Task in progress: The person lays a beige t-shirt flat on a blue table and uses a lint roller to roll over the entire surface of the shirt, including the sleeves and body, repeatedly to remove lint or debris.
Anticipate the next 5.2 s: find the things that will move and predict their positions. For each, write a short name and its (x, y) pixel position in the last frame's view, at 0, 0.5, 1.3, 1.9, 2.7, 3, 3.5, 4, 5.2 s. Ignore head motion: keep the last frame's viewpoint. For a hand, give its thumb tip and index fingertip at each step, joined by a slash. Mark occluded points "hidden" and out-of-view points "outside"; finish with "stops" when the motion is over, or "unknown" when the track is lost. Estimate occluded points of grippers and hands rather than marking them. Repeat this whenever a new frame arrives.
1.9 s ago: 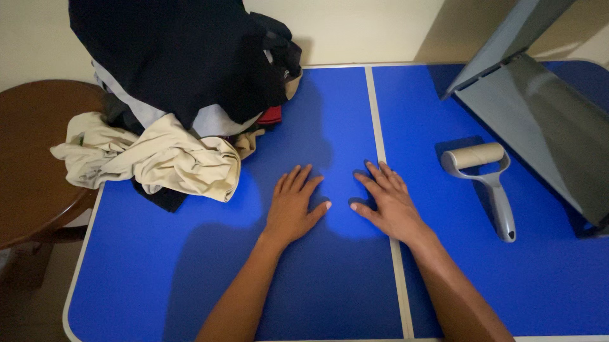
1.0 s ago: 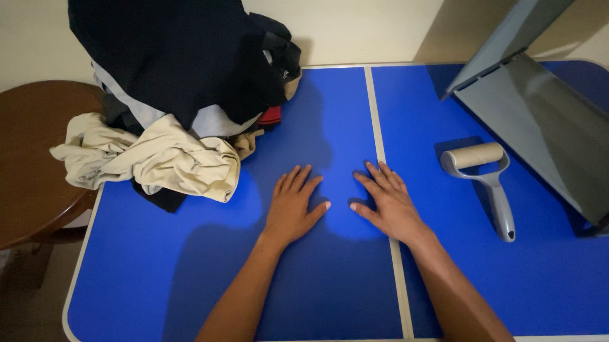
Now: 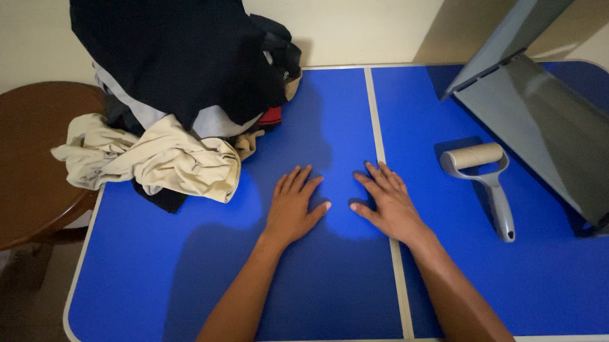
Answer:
beige t-shirt: (158, 159) (158, 159) (155, 180) (297, 266) (338, 302) (304, 264) (309, 276) (329, 297) (334, 268)
left hand: (328, 205)/(319, 177) (327, 205)/(318, 176) (249, 192)/(241, 176) (393, 311)/(383, 270) (254, 185)/(250, 183) (217, 193)/(208, 180) (275, 242)/(268, 221) (210, 211)/(221, 205) (310, 216)/(303, 181)
right hand: (350, 207)/(358, 175) (350, 207)/(357, 174) (349, 208)/(351, 176) (344, 253)/(327, 216) outside (396, 244)/(388, 220) (361, 219)/(354, 208) (406, 232)/(408, 196) (416, 163)/(423, 160)

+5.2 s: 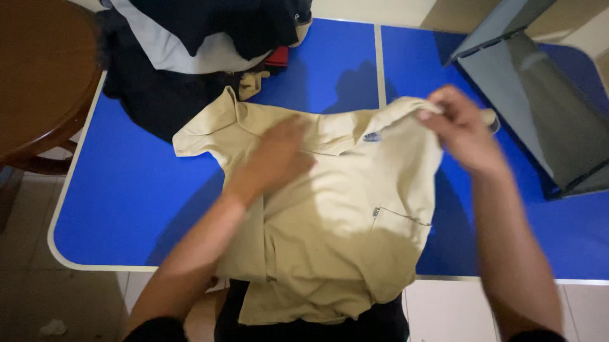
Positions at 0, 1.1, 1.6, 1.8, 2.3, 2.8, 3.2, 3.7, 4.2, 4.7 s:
beige t-shirt: (328, 204) (311, 201) (315, 202) (317, 210) (322, 208) (321, 196) (323, 191) (318, 203) (320, 208) (310, 197)
left hand: (305, 161)/(302, 126) (233, 112)/(227, 84) (240, 247)/(233, 235) (231, 283)/(229, 272) (166, 160)/(152, 154) (229, 245)/(193, 219) (189, 239)/(187, 234) (174, 168)/(158, 162) (287, 148)/(293, 125) (326, 126)/(324, 119)
right hand: (418, 115)/(425, 113) (432, 129)/(435, 114) (457, 187)/(456, 171) (466, 193)/(468, 173) (419, 242)/(429, 202) (443, 219)/(459, 187) (419, 220)/(425, 192) (437, 190)/(453, 166) (429, 183)/(459, 161) (451, 193)/(478, 173)

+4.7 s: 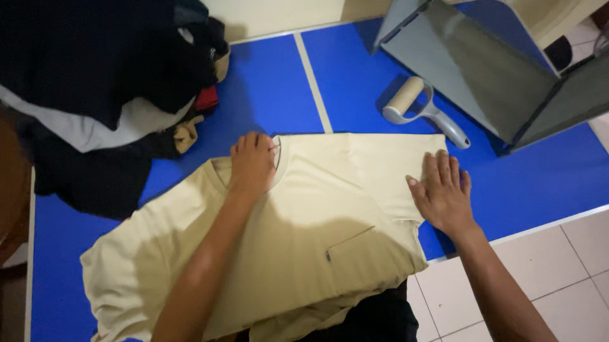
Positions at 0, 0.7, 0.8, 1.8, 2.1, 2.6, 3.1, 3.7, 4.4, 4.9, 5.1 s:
gray lint roller: (425, 110) (428, 110) (418, 120) (328, 145) (319, 146) (341, 176) (343, 184) (360, 158) (414, 138) (416, 136) (417, 169)
left hand: (274, 152)/(270, 146) (302, 181)/(288, 151) (301, 185)/(288, 154) (294, 169)/(285, 144) (292, 170)/(283, 147) (294, 169)/(285, 146) (294, 171)/(283, 144) (326, 176)/(319, 150) (360, 176)/(354, 147) (360, 168)/(353, 141) (362, 174)/(356, 142)
right hand: (412, 183)/(431, 155) (441, 132)/(448, 110) (440, 144)/(444, 120) (341, 170)/(336, 141) (332, 174)/(329, 148) (356, 220)/(348, 183) (357, 219)/(352, 187) (370, 189)/(369, 161) (414, 166)/(415, 141) (416, 167)/(413, 140) (420, 199)/(419, 173)

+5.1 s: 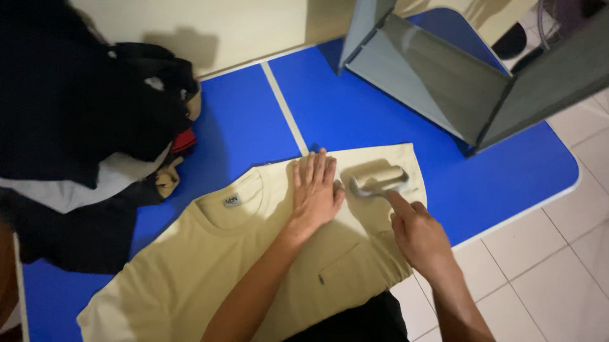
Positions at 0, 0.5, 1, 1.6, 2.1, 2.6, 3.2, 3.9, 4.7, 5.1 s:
gray lint roller: (389, 193) (406, 195) (385, 190) (363, 162) (374, 165) (403, 166) (420, 164) (437, 208) (413, 227) (377, 208)
left hand: (340, 190)/(331, 159) (340, 185)/(330, 159) (337, 189)/(328, 159) (331, 185)/(321, 156) (329, 185)/(320, 157) (340, 195)/(328, 163) (341, 192)/(333, 163) (342, 193)/(332, 159) (342, 194)/(332, 162) (332, 183)/(331, 159)
right hand: (397, 214)/(393, 188) (410, 220)/(408, 193) (392, 219)/(388, 189) (368, 187)/(365, 160) (379, 191)/(376, 165) (404, 190)/(404, 165) (421, 192)/(422, 164) (448, 239)/(440, 211) (435, 249)/(419, 225) (402, 231)/(388, 211)

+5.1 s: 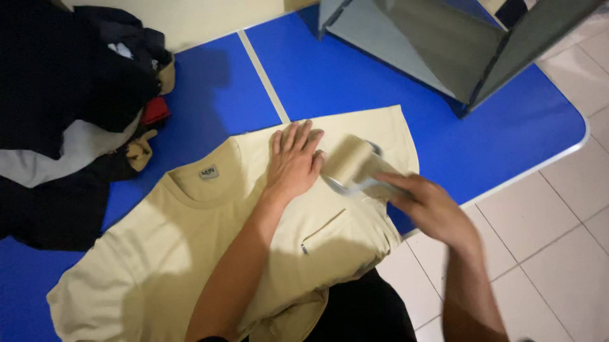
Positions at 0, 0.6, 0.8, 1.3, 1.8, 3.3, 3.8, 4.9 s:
gray lint roller: (367, 177) (403, 193) (401, 182) (406, 190) (355, 125) (333, 158) (318, 180) (309, 191)
left hand: (322, 154)/(320, 131) (324, 158)/(318, 131) (325, 160)/(317, 132) (321, 155)/(320, 132) (314, 147)/(312, 120) (274, 136)/(270, 118) (246, 172)/(238, 151) (249, 164)/(239, 139)
right hand: (393, 198)/(379, 179) (424, 218)/(412, 193) (420, 210)/(406, 186) (417, 214)/(407, 188) (364, 144)/(354, 123) (354, 179)/(343, 156) (335, 202)/(324, 179) (325, 209)/(316, 185)

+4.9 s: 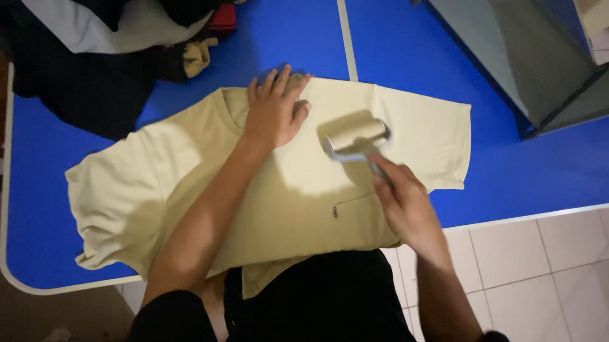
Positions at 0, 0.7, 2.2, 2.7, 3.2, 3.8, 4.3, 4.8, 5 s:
gray lint roller: (367, 154) (372, 146) (433, 102) (439, 99) (491, 153) (419, 95) (373, 104) (331, 116) (335, 99)
left hand: (306, 107)/(305, 77) (319, 116)/(326, 95) (369, 128)/(372, 98) (380, 124)/(382, 96) (382, 121)/(384, 95) (369, 116)/(371, 87) (278, 133)/(277, 104) (197, 134)/(186, 114) (182, 128)/(172, 111)
right hand: (378, 176)/(375, 150) (386, 170)/(379, 148) (434, 124)/(438, 104) (440, 124)/(443, 101) (496, 172)/(497, 155) (423, 121)/(426, 101) (377, 130)/(377, 105) (340, 142)/(338, 115) (342, 122)/(338, 98)

